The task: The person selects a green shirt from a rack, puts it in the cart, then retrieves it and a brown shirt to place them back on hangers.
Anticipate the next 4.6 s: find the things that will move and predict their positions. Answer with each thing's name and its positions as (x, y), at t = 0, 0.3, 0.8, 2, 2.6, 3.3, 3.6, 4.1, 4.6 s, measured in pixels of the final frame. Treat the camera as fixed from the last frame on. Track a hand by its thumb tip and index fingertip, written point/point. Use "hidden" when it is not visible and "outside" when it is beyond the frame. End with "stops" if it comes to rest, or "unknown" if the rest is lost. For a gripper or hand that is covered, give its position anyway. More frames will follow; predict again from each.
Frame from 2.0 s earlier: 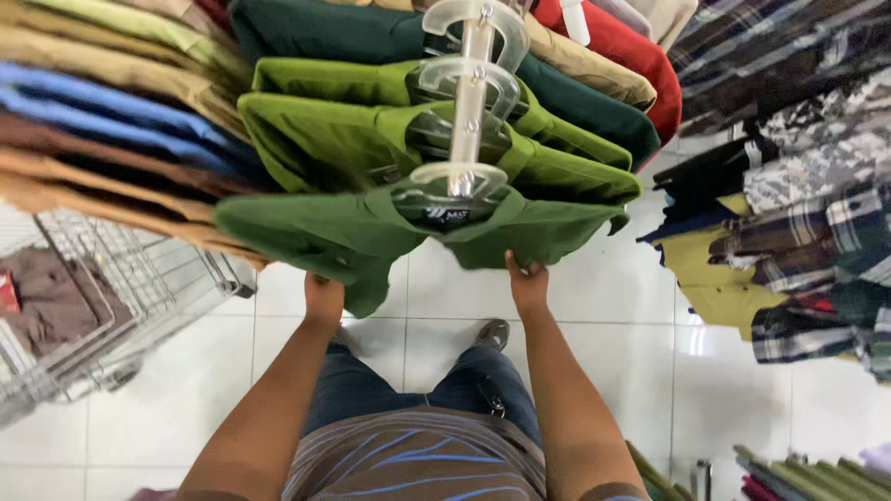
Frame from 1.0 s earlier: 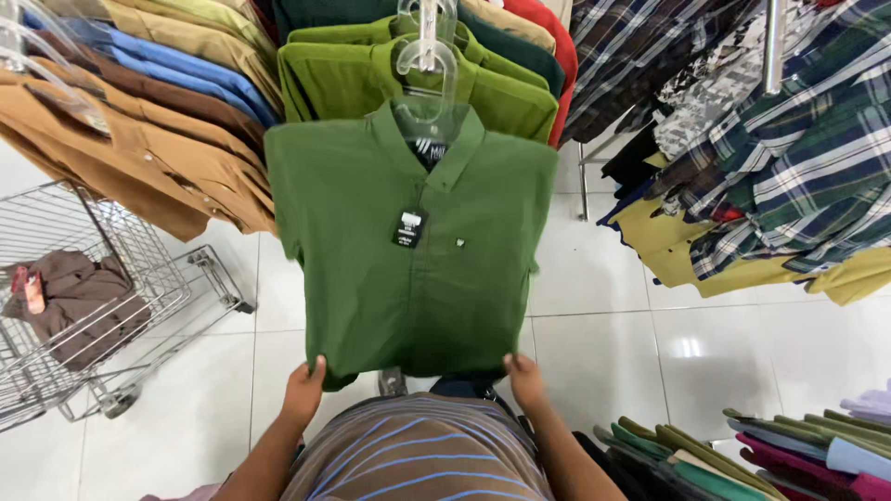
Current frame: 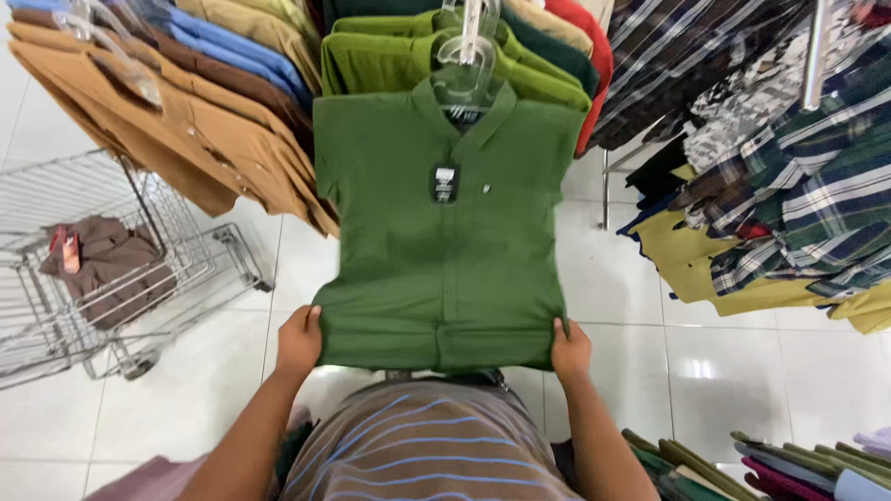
green short-sleeved button shirt: (445, 234) (437, 242) (441, 162) (448, 102) (435, 110) (449, 170) (449, 187) (447, 157) (462, 146)
left hand: (317, 311)/(321, 317) (310, 336)/(301, 329) (343, 135)/(334, 107) (362, 88)/(372, 87) (352, 94)/(348, 85) (297, 198)/(287, 205) (291, 224)/(287, 226) (369, 137)/(369, 136) (387, 178)/(389, 180)
right hand: (555, 323)/(553, 326) (542, 347)/(545, 346) (570, 222)/(570, 211) (543, 107)/(542, 101) (524, 115)/(527, 107) (594, 207)/(597, 211) (616, 218)/(615, 238) (530, 187)/(530, 179) (497, 176)/(493, 173)

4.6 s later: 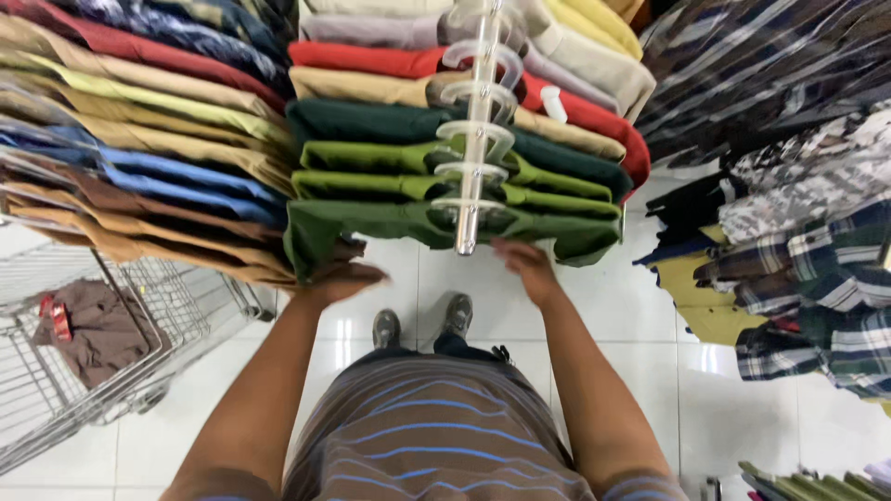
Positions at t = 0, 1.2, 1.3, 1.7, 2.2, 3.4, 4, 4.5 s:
clear plastic hanger: hidden outside outside outside outside (551, 372) (453, 246) (489, 212)
left hand: (381, 268)/(384, 263) outside outside outside outside (412, 347)/(422, 326) (329, 258)/(330, 251) (320, 456)/(321, 457)
right hand: (504, 251)/(500, 245) (652, 76)/(635, 81) (656, 18)/(642, 20) outside outside (683, 438)/(674, 422) (550, 283)/(545, 276) (451, 349)/(442, 362)

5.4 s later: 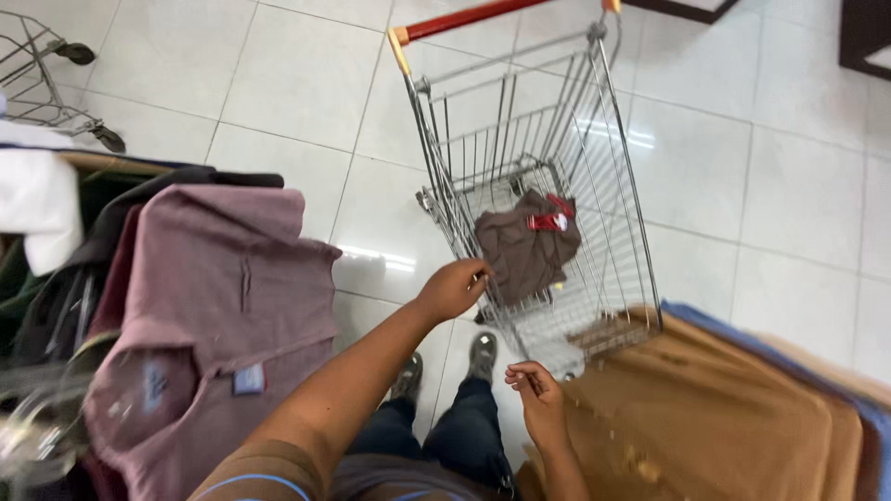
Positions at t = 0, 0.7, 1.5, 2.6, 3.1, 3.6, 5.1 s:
brown shirt with tags: (529, 248) (521, 250) (548, 217) outside outside outside outside
left hand: (486, 275)/(491, 276) (484, 212)/(483, 214) (494, 209)/(494, 211) outside outside outside outside
right hand: (519, 368)/(512, 371) (540, 231)/(569, 262) (559, 225)/(575, 222) outside outside outside outside

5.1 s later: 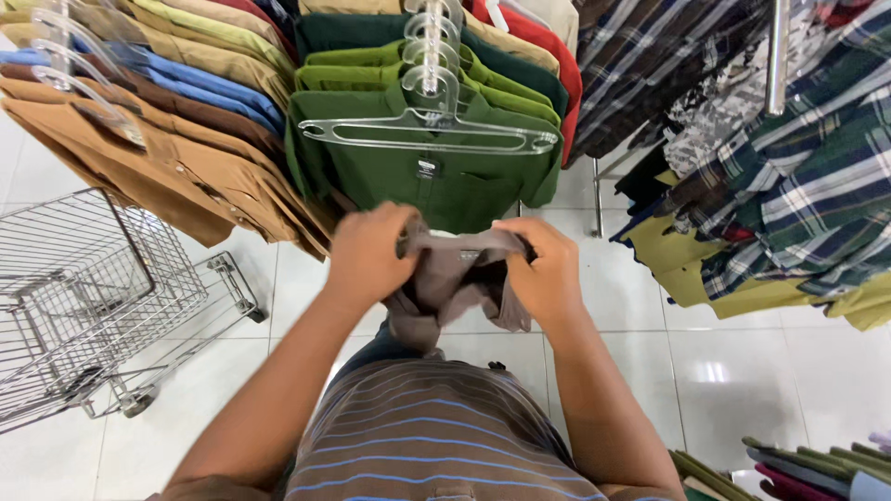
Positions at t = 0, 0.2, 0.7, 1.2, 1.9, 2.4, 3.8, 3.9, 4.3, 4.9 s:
brown shirt with tags: (452, 281) (447, 272) (388, 279) (362, 280) (374, 264) (373, 219) (426, 259) (434, 252) (440, 257) (441, 273)
clear plastic hanger: (429, 132) (429, 132) (403, 129) (382, 127) (523, 242) (463, 256) (438, 223) (435, 218) (469, 240) (460, 256)
left hand: (408, 249)/(413, 219) (387, 241)/(406, 216) (365, 256)/(386, 225) (341, 251)/(355, 225) (351, 206)/(355, 187) (441, 231)/(445, 205) (361, 222)/(344, 213) (361, 221)/(344, 214) (400, 234)/(399, 235) (358, 240)/(362, 243)
right hand: (521, 247)/(496, 225) (508, 245)/(486, 221) (475, 177)/(485, 130) (458, 172)/(455, 173) (626, 280)/(615, 270) (512, 284)/(508, 276) (575, 238)/(563, 226) (579, 246)/(567, 228) (504, 286)/(512, 262) (495, 282)/(514, 258)

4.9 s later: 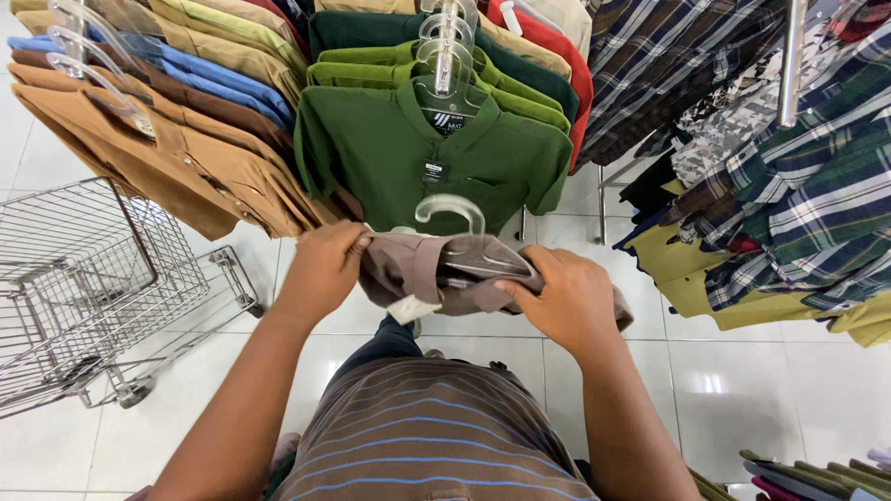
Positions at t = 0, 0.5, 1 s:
clear plastic hanger: (471, 259) (482, 272) (464, 232)
left hand: (367, 240)/(371, 243) (345, 238)/(360, 230) (385, 239)/(366, 237)
right hand: (503, 286)/(522, 263) (494, 288)/(518, 277) (527, 251)/(534, 238)

